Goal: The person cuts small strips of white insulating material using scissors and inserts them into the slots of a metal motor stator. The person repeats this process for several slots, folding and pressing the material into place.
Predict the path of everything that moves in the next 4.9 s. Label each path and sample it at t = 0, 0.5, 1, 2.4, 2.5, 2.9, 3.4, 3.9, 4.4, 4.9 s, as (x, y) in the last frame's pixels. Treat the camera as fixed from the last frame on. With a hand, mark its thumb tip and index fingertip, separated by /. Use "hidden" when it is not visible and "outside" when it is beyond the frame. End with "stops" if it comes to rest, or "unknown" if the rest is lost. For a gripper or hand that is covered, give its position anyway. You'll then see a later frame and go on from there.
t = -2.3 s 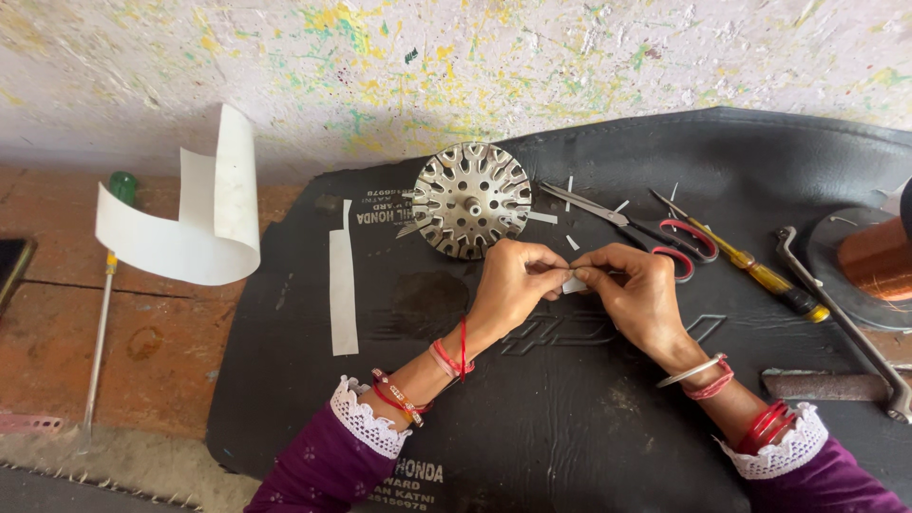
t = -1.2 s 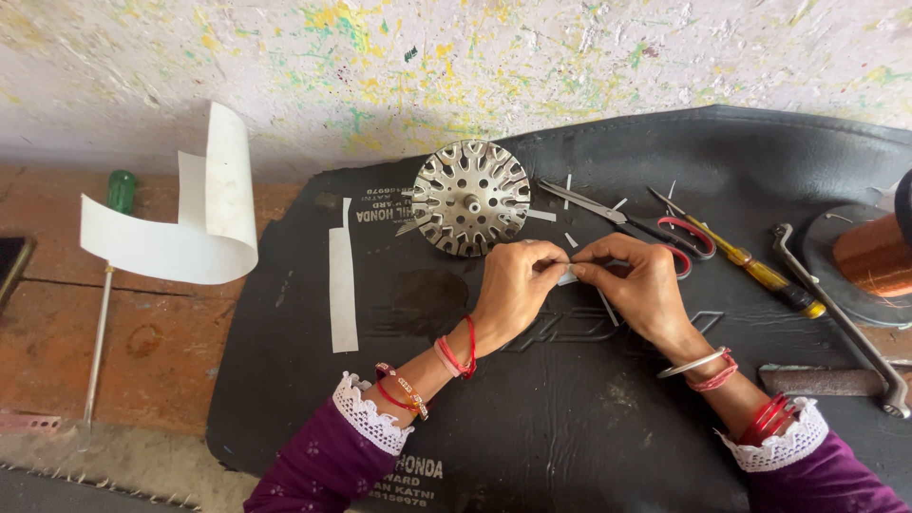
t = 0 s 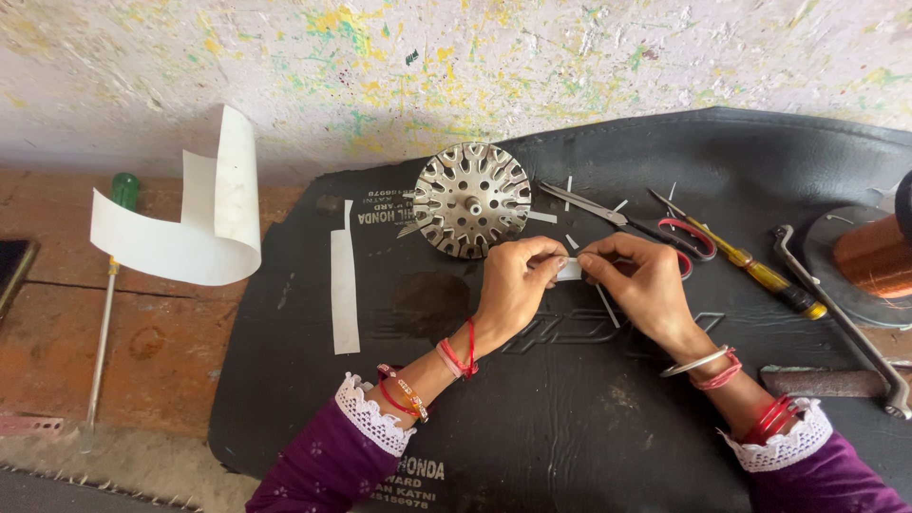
small white insulating paper piece: (569, 269) (573, 274) (563, 268) (554, 268) (553, 269) (551, 275) stops
yellow and black screwdriver: (741, 258) (741, 258) (741, 258) (669, 280) (669, 283) (673, 275) (657, 291) stops
scissors with red and black handles: (628, 224) (628, 224) (628, 224) (628, 224) (628, 224) (623, 214) (621, 200) stops
left hand: (565, 258)/(567, 258) (569, 262)/(571, 258) (550, 266)/(562, 252) (550, 279)/(546, 261) (551, 284)/(551, 263) (545, 281)/(549, 274) (544, 281)/(546, 277) stops
right hand: (585, 262)/(585, 254) (591, 264)/(594, 257) (678, 218)/(685, 210) (639, 276)/(626, 257) (638, 283)/(625, 265) (646, 266)/(645, 252) (624, 287)/(614, 272) (623, 287)/(612, 278) stops

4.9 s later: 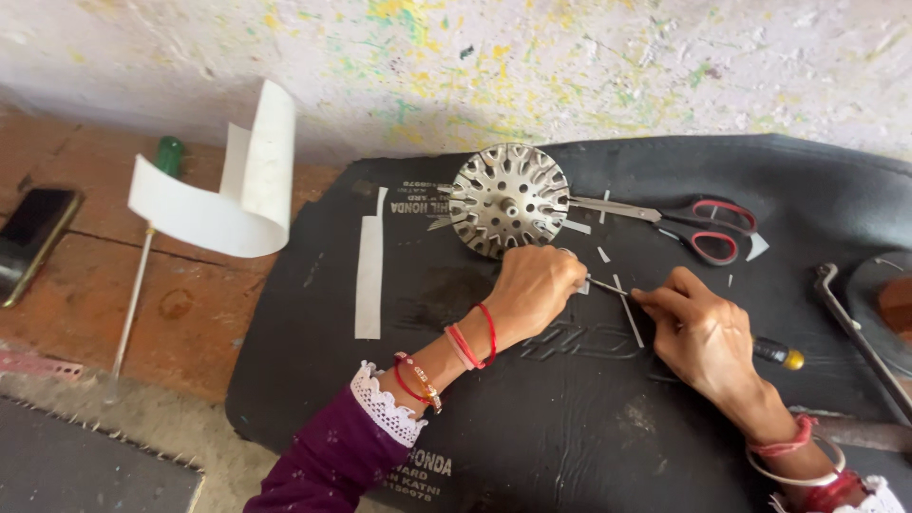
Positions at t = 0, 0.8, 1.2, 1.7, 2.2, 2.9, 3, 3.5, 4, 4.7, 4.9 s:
left hand: (573, 288)/(575, 288) (573, 284)/(575, 289) (570, 284)/(571, 292) (577, 284)/(577, 291) (579, 284)/(579, 291) (572, 287)/(576, 293) (571, 287)/(579, 291) (596, 302)/(568, 281) (589, 291)/(579, 274) (585, 285)/(581, 270) (598, 291)/(577, 268)
right hand: (655, 306)/(641, 296) (650, 308)/(642, 301) (650, 313)/(640, 305) (657, 315)/(647, 304) (659, 315)/(649, 305) (661, 306)/(652, 299) (662, 304)/(652, 295) (669, 301)/(663, 281) stops

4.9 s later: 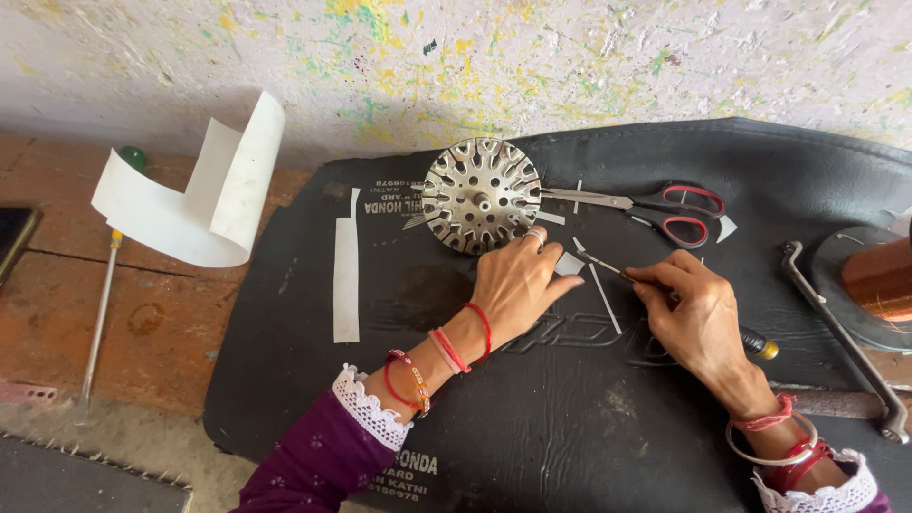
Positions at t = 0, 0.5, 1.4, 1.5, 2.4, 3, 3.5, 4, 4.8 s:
yellow and black screwdriver: (674, 299) (674, 300) (675, 301) (675, 302) (674, 298) (675, 299) (678, 291) (694, 321) (694, 321)
left hand: (572, 279)/(550, 258) (554, 272)/(551, 249) (557, 271)/(550, 258) (556, 272)/(551, 257) (557, 271)/(545, 264) (572, 281)/(543, 265) (568, 281)/(555, 266) (577, 279)/(564, 275) (577, 278)/(569, 266)
right hand: (639, 286)/(630, 267) (638, 290)/(631, 273) (633, 291)/(625, 279) (633, 291)/(625, 278) (635, 285)/(627, 269) (635, 290)/(628, 276) (639, 277)/(639, 263) (593, 286)/(594, 270) (584, 266)/(583, 253)

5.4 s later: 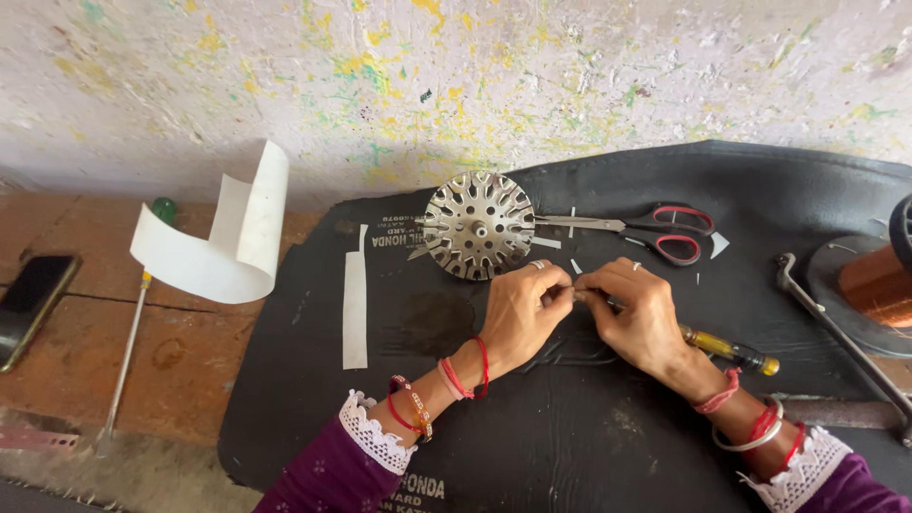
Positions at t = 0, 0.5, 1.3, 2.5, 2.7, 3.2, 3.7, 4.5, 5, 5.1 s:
small white insulating paper piece: (574, 294) (576, 295) (573, 283) (546, 289) stops
yellow and black screwdriver: (691, 335) (691, 335) (691, 335) (681, 307) (659, 296) (660, 299) (668, 301) stops
left hand: (569, 289)/(564, 289) (573, 286)/(572, 284) (568, 281)/(569, 277) (543, 296)/(541, 276) (544, 297)/(537, 278) (544, 296)/(531, 292) (548, 295)/(536, 292) stops
right hand: (583, 294)/(582, 283) (584, 289)/(583, 282) (586, 283)/(588, 273) (612, 286)/(615, 279) (600, 285)/(597, 277) (592, 293)/(588, 284) (591, 292)/(592, 289) (593, 301)/(590, 296) stops

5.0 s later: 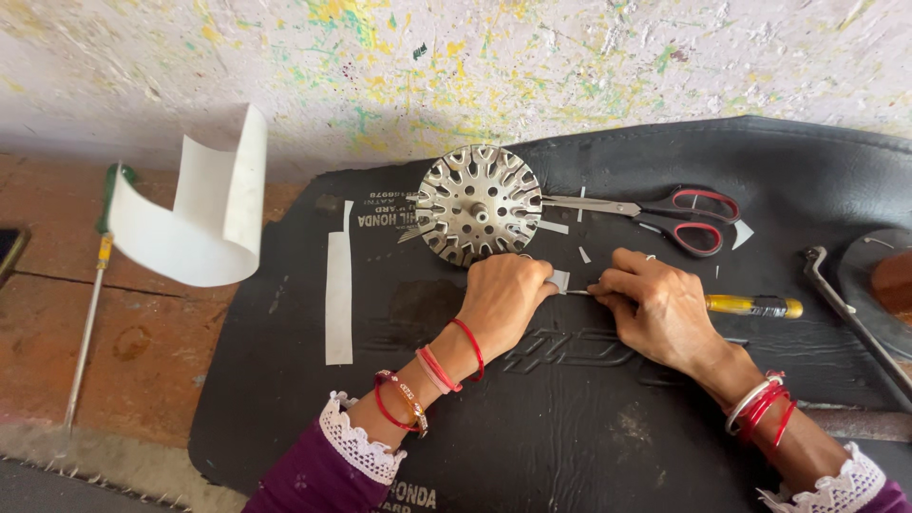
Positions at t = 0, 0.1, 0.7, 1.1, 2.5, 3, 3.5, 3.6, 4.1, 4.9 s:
small white insulating paper piece: (559, 281) (560, 281) (559, 282) (558, 282) (582, 223) (573, 233) (579, 238) (575, 247) (572, 268) (570, 272)
yellow and black screwdriver: (690, 302) (691, 302) (688, 304) (690, 306) (714, 332) stops
left hand: (556, 287)/(537, 289) (557, 287)/(538, 289) (557, 287)/(538, 288) (556, 288)/(539, 290) (580, 219)/(582, 217) (569, 218)/(568, 223) (578, 242)/(577, 232) (573, 243)/(574, 233) (564, 259)/(568, 252) (560, 260)/(561, 262)
right hand: (604, 296)/(601, 290) (604, 297)/(602, 292) (603, 294)/(602, 287) (602, 290)/(602, 288) (577, 234)/(583, 200) (570, 241)/(590, 219) (597, 235)/(597, 230) (593, 238)/(590, 230) (585, 264)/(580, 249) (584, 269)/(590, 258)

